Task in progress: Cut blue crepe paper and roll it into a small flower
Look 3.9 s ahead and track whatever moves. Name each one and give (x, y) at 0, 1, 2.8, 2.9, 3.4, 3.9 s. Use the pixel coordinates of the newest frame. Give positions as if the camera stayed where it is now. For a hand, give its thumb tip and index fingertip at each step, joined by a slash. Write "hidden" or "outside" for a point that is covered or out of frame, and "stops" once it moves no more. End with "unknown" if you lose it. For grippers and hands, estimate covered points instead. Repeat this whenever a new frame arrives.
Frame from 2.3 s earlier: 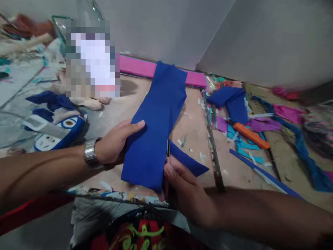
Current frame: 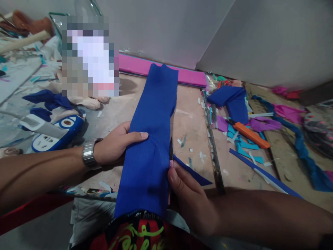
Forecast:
left hand: (153, 135)/(158, 135) (152, 134)/(156, 134) (151, 134)/(158, 138) (152, 137)/(159, 138) (153, 139)/(162, 138) (155, 132)/(160, 142)
right hand: (167, 166)/(158, 174) (165, 165)/(151, 165) (173, 165)/(158, 174) (172, 164)/(160, 179) (171, 162)/(162, 173) (169, 164)/(155, 165)

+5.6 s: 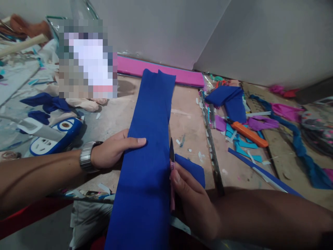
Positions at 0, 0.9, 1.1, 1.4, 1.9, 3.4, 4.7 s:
small pink-handled scissors: (172, 168) (172, 169) (172, 169) (173, 169) (172, 167) (168, 160) (170, 154)
left hand: (151, 140)/(159, 142) (150, 134)/(161, 142) (150, 127)/(157, 142) (152, 131)/(156, 143) (151, 136)/(156, 145) (152, 133)/(157, 143) (149, 134)/(157, 135)

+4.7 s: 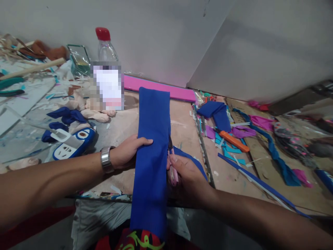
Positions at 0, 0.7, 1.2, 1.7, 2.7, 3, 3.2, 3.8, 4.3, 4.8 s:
left hand: (154, 142)/(160, 142) (154, 141)/(162, 146) (155, 141)/(163, 146) (153, 138)/(161, 142) (155, 138)/(163, 144) (152, 138)/(157, 134) (152, 137)/(156, 133) (152, 142)/(151, 123) (150, 142)/(144, 118) (156, 149)/(148, 119)
right hand: (169, 154)/(167, 168) (168, 153)/(165, 168) (166, 155)/(165, 170) (168, 152)/(166, 167) (164, 150)/(165, 166) (165, 151)/(166, 165) (161, 154)/(167, 167) (164, 153)/(161, 157) (169, 153)/(168, 159) (168, 153)/(165, 158)

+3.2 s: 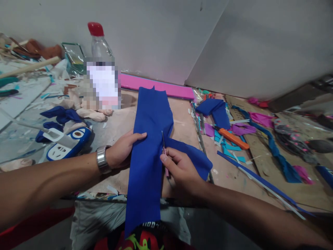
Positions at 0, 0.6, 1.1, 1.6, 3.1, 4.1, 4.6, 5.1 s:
small pink-handled scissors: (165, 153) (167, 153) (170, 152) (170, 152) (166, 161) stops
left hand: (149, 136)/(154, 131) (149, 140)/(148, 121) (147, 140)/(141, 116) (153, 148)/(145, 117) (147, 131)/(145, 131) (148, 131)/(146, 131) (150, 135)/(149, 134) (149, 133)/(149, 131)
right hand: (158, 152)/(165, 166) (161, 151)/(159, 155) (167, 151)/(165, 158) (166, 151)/(163, 156) (163, 168)/(163, 158) (164, 168)/(161, 158) (164, 166)/(163, 163) (170, 166)/(172, 166)

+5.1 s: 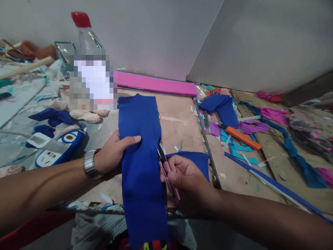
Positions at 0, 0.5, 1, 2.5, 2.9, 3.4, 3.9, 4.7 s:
small pink-handled scissors: (166, 168) (162, 169) (162, 171) (170, 167) (170, 171) (167, 173) (165, 178) (166, 178)
left hand: (145, 135)/(146, 132) (145, 137)/(145, 133) (147, 139)/(149, 135) (147, 143)/(147, 134) (146, 142)/(146, 135) (147, 144)/(147, 137) (148, 145)/(148, 140) (148, 148)/(148, 138)
right hand: (167, 174)/(172, 171) (161, 177)/(157, 172) (161, 176)/(158, 183) (169, 166)/(171, 171) (172, 172)/(170, 175) (165, 181)/(169, 176) (161, 189)/(169, 185) (163, 186)/(168, 183)

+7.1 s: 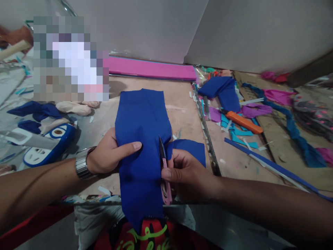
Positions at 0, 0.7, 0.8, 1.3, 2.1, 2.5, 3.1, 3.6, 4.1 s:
blue crepe paper sheet: (142, 151) (139, 149) (140, 149) (150, 149) (145, 151) stops
small pink-handled scissors: (165, 167) (165, 161) (166, 160) (172, 146) (167, 153) (167, 152) (166, 152) stops
left hand: (144, 143)/(145, 135) (142, 134)/(142, 126) (142, 134)/(143, 127) (149, 157)/(157, 147) (142, 128)/(150, 132) (145, 134)/(151, 133) (145, 133)/(152, 131) (147, 134)/(153, 133) (146, 133)/(151, 131)
right hand: (160, 174)/(169, 171) (161, 161)/(171, 164) (162, 159)/(171, 164) (170, 146)/(176, 149) (166, 157)/(168, 154) (166, 154)/(168, 152) (162, 154)/(171, 151) (162, 155)/(176, 157) (162, 157)/(177, 160)

